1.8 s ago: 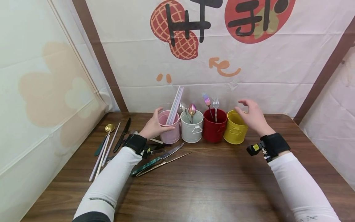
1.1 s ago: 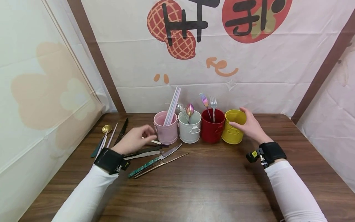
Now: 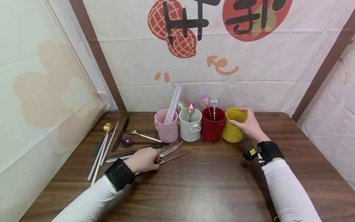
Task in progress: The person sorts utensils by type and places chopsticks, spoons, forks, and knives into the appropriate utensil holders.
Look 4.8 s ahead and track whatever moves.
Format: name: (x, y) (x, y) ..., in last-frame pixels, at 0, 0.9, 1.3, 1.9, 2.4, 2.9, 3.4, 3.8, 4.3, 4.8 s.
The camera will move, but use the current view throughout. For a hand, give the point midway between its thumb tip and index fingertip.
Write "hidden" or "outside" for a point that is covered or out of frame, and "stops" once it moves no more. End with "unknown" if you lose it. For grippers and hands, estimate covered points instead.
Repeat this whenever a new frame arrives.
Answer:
copper table knife: (163, 163) (164, 156) (172, 144) (200, 96) (217, 87) (225, 97) (229, 106) (244, 111) stops
left hand: (150, 163) (151, 160) (159, 150) (192, 107) (213, 97) (220, 107) (221, 113) (217, 111) (197, 109) (165, 125)

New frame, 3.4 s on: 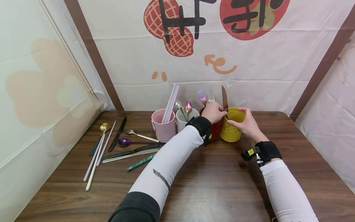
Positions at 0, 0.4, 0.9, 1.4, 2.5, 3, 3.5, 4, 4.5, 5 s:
copper table knife: (225, 107) (239, 114) stops
green-handled knife: (150, 158) (150, 158) (150, 158) (150, 158) (156, 155) (157, 154) (156, 149) (154, 137) (162, 121) (178, 101)
left hand: (218, 113) (214, 111) (194, 109) (162, 125) (143, 158) (143, 158) (143, 152) (146, 139) (156, 124) (173, 108)

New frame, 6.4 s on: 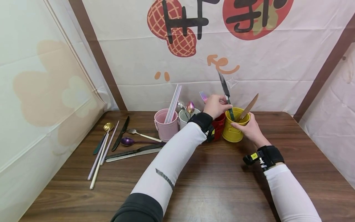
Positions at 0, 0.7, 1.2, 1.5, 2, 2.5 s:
green-handled knife: (227, 98) (229, 107) (232, 110) stops
left hand: (223, 105) (220, 111) (216, 107) (208, 104) (179, 106) (148, 112)

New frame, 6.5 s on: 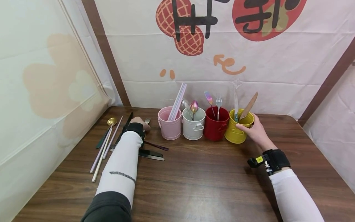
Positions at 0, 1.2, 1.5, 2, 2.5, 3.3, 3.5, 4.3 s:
cream-handled fork: (144, 125) (141, 94) (163, 88) (199, 93) (210, 100) (210, 111) (211, 112) (215, 113)
left hand: (138, 128) (136, 92) (155, 86) (192, 91) (204, 101) (202, 109) (201, 109) (176, 101)
right hand: (237, 118) (220, 110) (213, 113) stops

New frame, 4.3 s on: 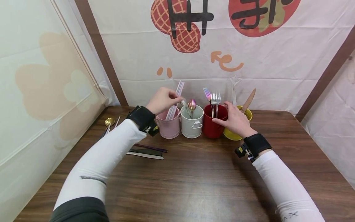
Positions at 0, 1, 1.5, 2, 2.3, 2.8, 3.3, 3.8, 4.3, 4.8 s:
dark purple spoon: (144, 147) (144, 147) (144, 144) (142, 142) (143, 142) (142, 140) (140, 136) (132, 113) (158, 94) (175, 96)
left hand: (174, 100) (125, 135) (133, 143) (133, 141) (134, 140) (135, 139) (131, 131) (124, 109) (151, 93) (167, 94)
right hand: (211, 112) (210, 112) (210, 111) (210, 112) (210, 112) (210, 112) (212, 110) (207, 108) (190, 112) (190, 111)

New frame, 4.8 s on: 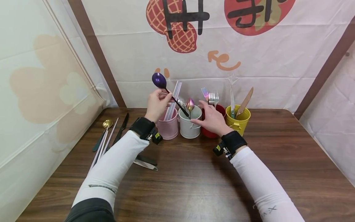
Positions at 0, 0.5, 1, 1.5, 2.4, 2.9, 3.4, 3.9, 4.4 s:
dark purple spoon: (172, 97) (182, 103) (182, 107) (187, 108) stops
left hand: (164, 94) (174, 102) (176, 107) (174, 107) (125, 108) (113, 124) (113, 134) stops
right hand: (188, 111) (188, 111) (188, 111) (188, 111) (188, 111) (197, 112) (217, 106) (236, 103) (233, 109)

